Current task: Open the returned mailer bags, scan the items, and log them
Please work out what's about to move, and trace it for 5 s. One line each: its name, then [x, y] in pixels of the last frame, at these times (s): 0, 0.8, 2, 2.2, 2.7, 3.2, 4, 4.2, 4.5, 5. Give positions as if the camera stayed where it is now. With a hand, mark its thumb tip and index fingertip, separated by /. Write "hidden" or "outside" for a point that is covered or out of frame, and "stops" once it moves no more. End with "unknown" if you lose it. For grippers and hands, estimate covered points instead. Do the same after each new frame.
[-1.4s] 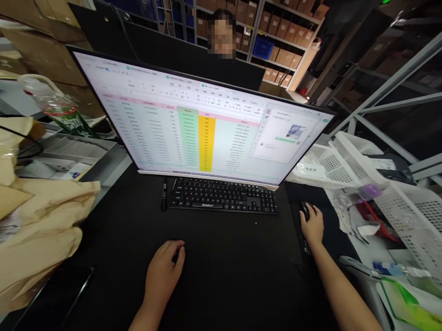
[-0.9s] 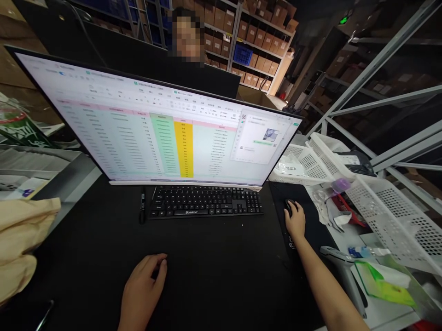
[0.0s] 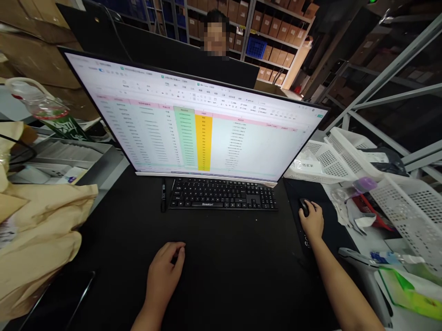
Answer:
left hand: [183, 248]/[186, 247] [185, 247]/[187, 245] [188, 242]/[188, 241] [194, 231]/[194, 226] [203, 200]/[203, 193] [200, 200]/[202, 193] [203, 201]/[204, 193] [201, 201]/[202, 194] [201, 202]/[202, 194] [204, 204]/[198, 193]
right hand: [302, 209]/[304, 201] [303, 208]/[305, 200] [304, 208]/[308, 199] [304, 209]/[309, 200] [245, 207]/[245, 196] [209, 196]/[209, 189] [217, 194]/[220, 185] [231, 191]/[235, 182] [230, 193]/[234, 185] [221, 201]/[223, 191]

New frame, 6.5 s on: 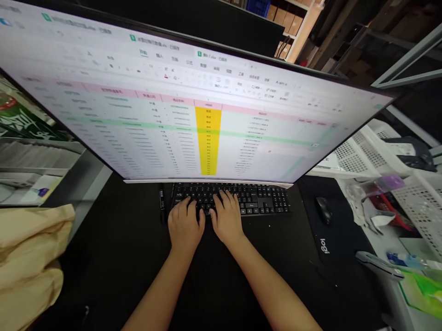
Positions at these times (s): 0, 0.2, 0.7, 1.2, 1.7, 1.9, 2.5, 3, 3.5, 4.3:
left hand: [199, 209]/[196, 201] [199, 209]/[195, 202] [199, 211]/[196, 203] [198, 211]/[195, 203] [198, 211]/[191, 201] [196, 211]/[191, 201] [193, 211]/[192, 200] [204, 212]/[204, 203] [205, 213]/[205, 204] [176, 216]/[185, 209]
right hand: [212, 209]/[214, 195] [215, 211]/[212, 198] [220, 212]/[221, 200] [216, 206]/[220, 192] [212, 213]/[211, 205] [210, 210]/[208, 202] [199, 206]/[197, 195] [218, 212]/[217, 198] [217, 211]/[220, 197] [221, 211]/[220, 202]

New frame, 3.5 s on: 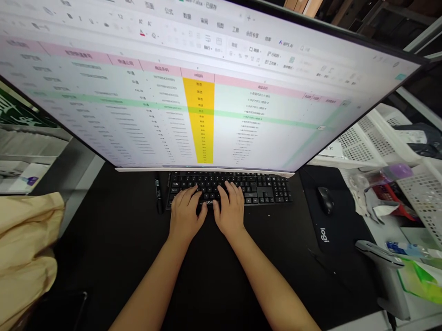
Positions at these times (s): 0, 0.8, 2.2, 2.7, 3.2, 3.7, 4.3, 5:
left hand: [203, 202]/[203, 193] [173, 205]/[181, 198] [178, 204]/[186, 198] [179, 204]/[188, 199] [190, 200]/[187, 190] [193, 200]/[189, 193] [198, 199]/[196, 193] [197, 200]/[196, 195]
right hand: [215, 200]/[218, 187] [219, 200]/[219, 191] [204, 205]/[204, 191] [204, 205]/[206, 192] [224, 197]/[222, 185] [262, 203]/[266, 191] [320, 202]/[326, 192] [324, 203]/[325, 193]

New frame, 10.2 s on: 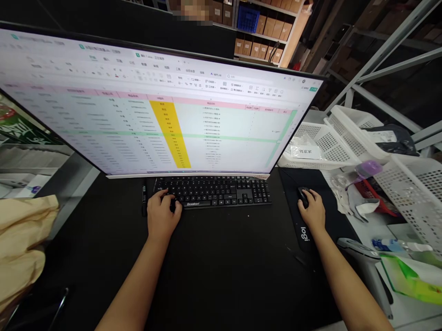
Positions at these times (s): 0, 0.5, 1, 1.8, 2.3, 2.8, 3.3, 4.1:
left hand: [177, 200]/[176, 198] [177, 200]/[176, 198] [170, 201]/[172, 196] [165, 204]/[172, 195] [169, 201]/[171, 194] stops
right hand: [300, 200]/[302, 191] [300, 200]/[302, 191] [301, 200]/[308, 189] [198, 206]/[199, 196] [197, 200]/[198, 186] [267, 200]/[271, 191] [298, 198]/[305, 188] [298, 201]/[302, 190]

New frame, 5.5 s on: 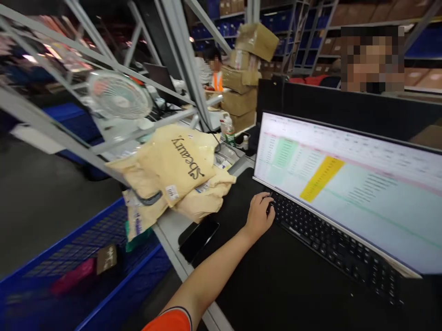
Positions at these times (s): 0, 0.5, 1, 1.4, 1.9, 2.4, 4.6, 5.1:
small yellow padded mailer with black lettering: [181, 163] [182, 167] [189, 190] outside outside outside outside [262, 311]

